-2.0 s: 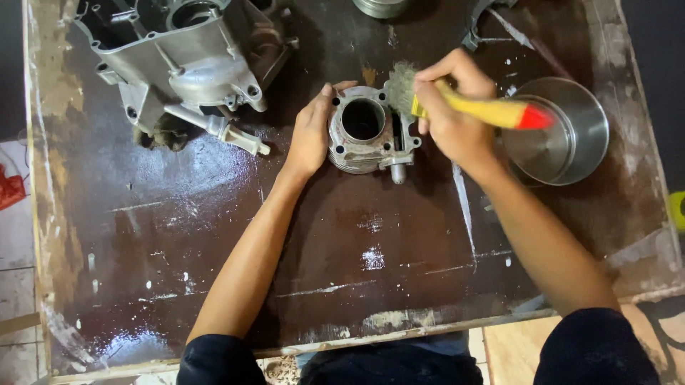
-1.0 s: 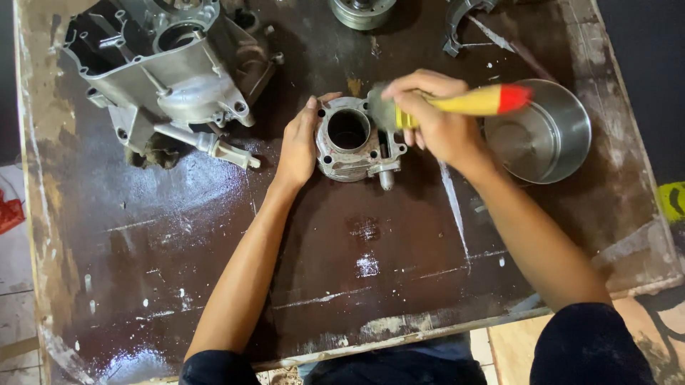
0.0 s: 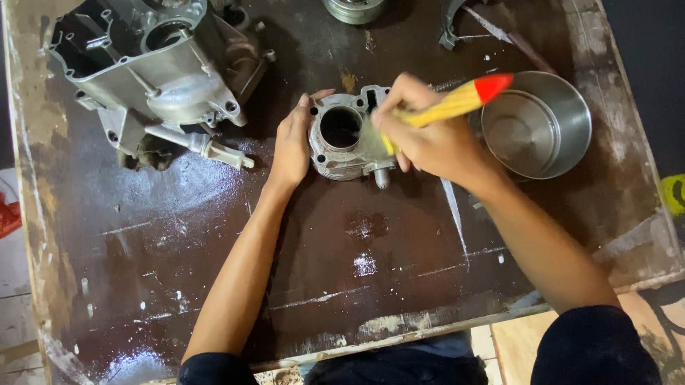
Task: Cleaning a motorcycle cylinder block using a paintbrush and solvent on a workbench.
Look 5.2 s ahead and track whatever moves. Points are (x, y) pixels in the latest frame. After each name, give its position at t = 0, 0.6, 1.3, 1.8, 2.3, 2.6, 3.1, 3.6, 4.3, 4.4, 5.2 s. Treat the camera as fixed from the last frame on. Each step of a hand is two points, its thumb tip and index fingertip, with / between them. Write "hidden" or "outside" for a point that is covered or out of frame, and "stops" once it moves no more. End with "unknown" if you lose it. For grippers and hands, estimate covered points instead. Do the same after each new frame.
yellow paintbrush with red tip: (432, 113) (449, 98) (454, 88) (448, 101) (419, 118) (541, 98) (596, 92) (433, 98) (443, 80) (439, 91) (430, 132)
right hand: (370, 134)/(380, 133) (397, 91)/(407, 94) (399, 91)/(410, 91) (394, 84)/(403, 84) (384, 85)/(394, 85) (463, 84)/(479, 85) (539, 94)/(538, 93) (379, 96)/(385, 95) (388, 98)/(391, 98) (383, 85)/(389, 85) (378, 120)/(387, 120)

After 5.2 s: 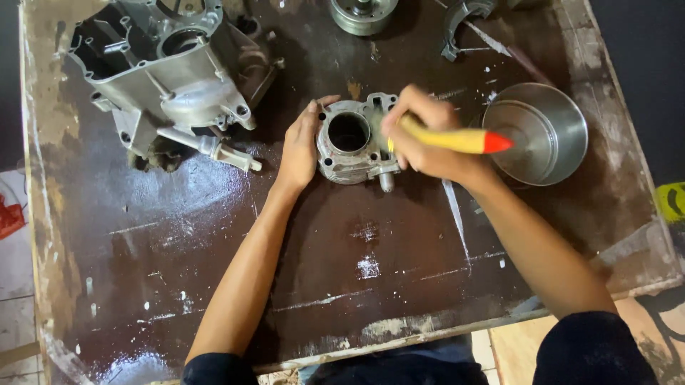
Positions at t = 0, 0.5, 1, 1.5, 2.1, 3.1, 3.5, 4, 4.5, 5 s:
gray metal cylinder block: (358, 140) (353, 139) (356, 138) (360, 139) (356, 138) (359, 147) (365, 127) (368, 115) (368, 131) (369, 125)
yellow paintbrush with red tip: (435, 138) (433, 131) (445, 116) (441, 126) (430, 139) (474, 108) (460, 117) (461, 107) (458, 107) (455, 101)
left hand: (311, 103)/(338, 99) (308, 103)/(336, 101) (339, 136)/(324, 84) (362, 188)/(352, 113) (364, 174)/(345, 108) (337, 102)/(353, 105) (318, 104)/(324, 86) (370, 142)/(351, 99) (367, 119)/(347, 89) (365, 103)/(345, 86)
right hand: (385, 126)/(393, 126) (387, 111)/(393, 113) (392, 113)/(397, 114) (396, 107)/(402, 109) (383, 135)/(386, 134) (425, 91)/(431, 90) (428, 84)/(434, 82) (436, 74)/(439, 68) (429, 75)/(432, 72) (435, 70)/(432, 69)

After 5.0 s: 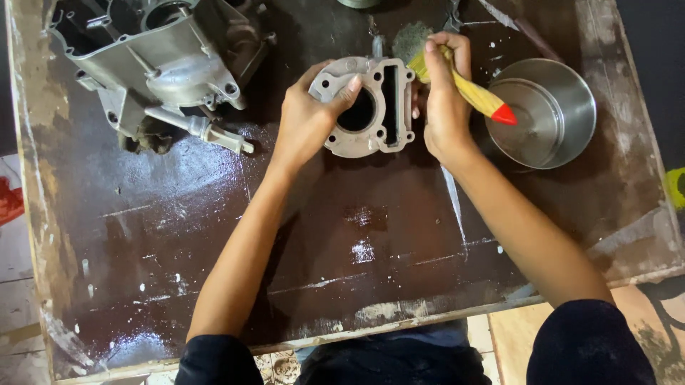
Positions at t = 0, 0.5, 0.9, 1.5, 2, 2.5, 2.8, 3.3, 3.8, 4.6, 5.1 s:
gray metal cylinder block: (363, 107) (355, 108) (352, 111) (355, 108) (344, 113) (348, 112) (348, 111) (352, 112) (348, 114) (351, 110) (353, 112)
yellow paintbrush with red tip: (456, 81) (468, 76) (448, 106) (420, 115) (570, 106) (599, 64) (465, 84) (424, 87) (398, 91) (453, 65) (450, 76)
left hand: (357, 83)/(337, 64) (339, 82)/(337, 75) (315, 106)/(323, 80) (309, 97)/(321, 77) (300, 94)/(311, 64) (299, 91)/(314, 61) (298, 91)/(313, 63) (301, 93)/(318, 64) stops
right hand: (434, 47)/(432, 46) (430, 40)/(449, 20) (397, 88)/(409, 88) (369, 95)/(380, 93) (545, 98)/(558, 100) (545, 50)/(546, 51) (408, 88)/(411, 91) (363, 94)/(369, 93) (337, 105)/(341, 99) (393, 63)/(398, 66) (400, 51)/(406, 56)

